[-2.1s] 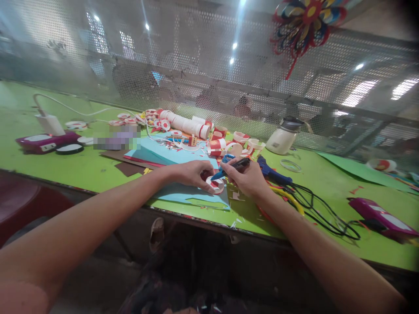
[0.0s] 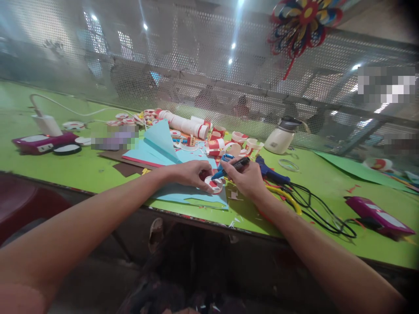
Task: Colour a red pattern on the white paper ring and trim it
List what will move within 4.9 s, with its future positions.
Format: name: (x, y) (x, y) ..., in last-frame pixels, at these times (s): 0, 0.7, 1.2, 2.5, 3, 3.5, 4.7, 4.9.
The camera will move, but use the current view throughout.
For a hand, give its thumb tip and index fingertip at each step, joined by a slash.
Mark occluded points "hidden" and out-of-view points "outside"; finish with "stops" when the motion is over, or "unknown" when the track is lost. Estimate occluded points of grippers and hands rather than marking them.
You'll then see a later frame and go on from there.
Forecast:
blue and black marker pen: (230, 169) (229, 172) (229, 171) (231, 170) (231, 171) (233, 170) (253, 150) (249, 152)
right hand: (222, 163)/(225, 173) (217, 166)/(227, 176) (219, 166)/(227, 175) (222, 163)/(226, 172) (221, 165)/(229, 175) (224, 162)/(231, 173) (255, 142)/(251, 152) (243, 148)/(243, 160)

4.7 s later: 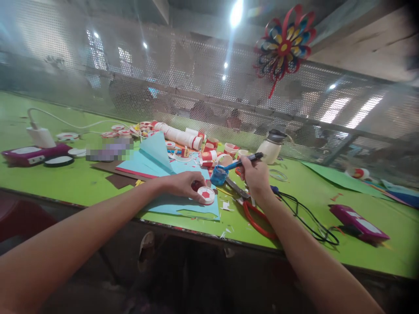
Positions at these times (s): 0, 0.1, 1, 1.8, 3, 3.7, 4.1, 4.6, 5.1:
blue and black marker pen: (243, 162) (239, 163) hidden (225, 175) (222, 177) (219, 178) (226, 174) (222, 177) (221, 177)
right hand: (244, 154)/(241, 164) (234, 160)/(234, 171) unknown

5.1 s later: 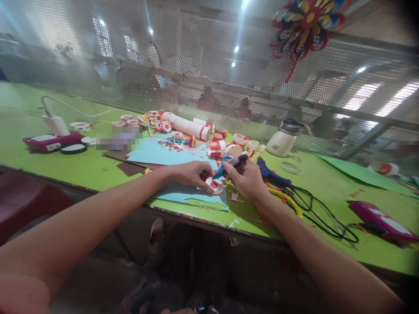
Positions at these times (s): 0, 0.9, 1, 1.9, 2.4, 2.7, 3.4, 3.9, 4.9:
right hand: (224, 164)/(224, 171) (221, 168)/(221, 172) (223, 166)/(224, 171) (224, 164)/(224, 170) (223, 164)/(225, 172) (223, 165)/(225, 173) (223, 163)/(227, 175) (230, 158)/(235, 172) (228, 160)/(232, 173)

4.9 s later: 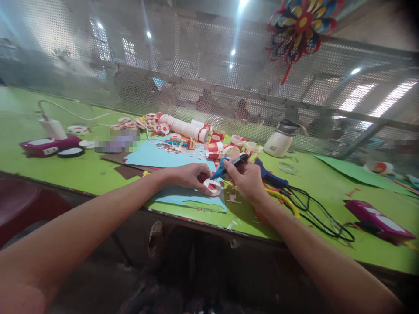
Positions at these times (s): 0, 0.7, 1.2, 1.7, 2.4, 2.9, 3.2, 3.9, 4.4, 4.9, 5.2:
blue and black marker pen: (230, 167) (242, 157) (238, 156) (237, 159) (258, 150) (237, 165) (234, 167) (230, 169) (227, 170) stops
right hand: (225, 162)/(230, 175) (237, 153)/(238, 162) (233, 153)/(240, 169) (232, 155)/(240, 170) (258, 139)/(257, 156) (233, 154)/(239, 171) (230, 156)/(236, 174) (223, 163)/(230, 179) (220, 165)/(222, 174) (219, 166)/(222, 174) (219, 165)/(224, 177)

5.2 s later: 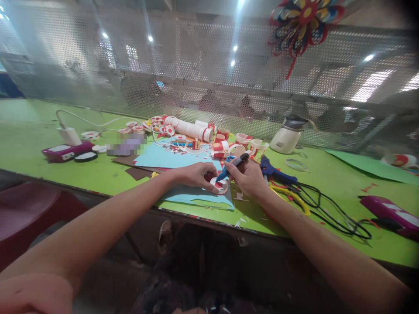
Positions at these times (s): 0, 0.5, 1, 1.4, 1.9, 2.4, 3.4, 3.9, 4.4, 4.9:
blue and black marker pen: (232, 168) (234, 167) (235, 167) (234, 167) (233, 167) (231, 167) (247, 159) (247, 158) (233, 168) (233, 168)
right hand: (225, 163)/(230, 175) (227, 161)/(233, 174) (228, 161)/(233, 173) (226, 162)/(231, 174) (225, 163)/(232, 175) (223, 163)/(232, 173) (238, 153)/(242, 167) (241, 151)/(242, 164) (226, 162)/(229, 173) (225, 163)/(229, 173)

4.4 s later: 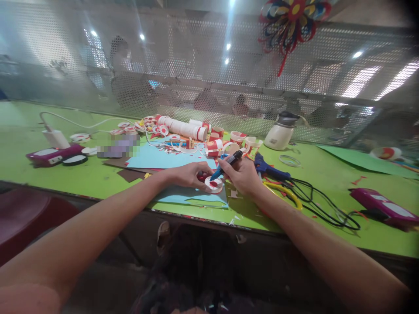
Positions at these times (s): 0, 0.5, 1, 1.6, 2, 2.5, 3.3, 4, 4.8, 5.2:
blue and black marker pen: (226, 166) (226, 166) (225, 166) (232, 162) (235, 159) (226, 167) (224, 167) (234, 160) (260, 140) (238, 151)
right hand: (218, 160)/(222, 171) (218, 162)/(222, 171) (217, 160)/(226, 173) (224, 155)/(230, 169) (228, 151)/(233, 169) (218, 162)/(222, 171) (215, 165)/(221, 173) (230, 151)/(232, 166) (259, 136)/(256, 141) (231, 149)/(237, 161)

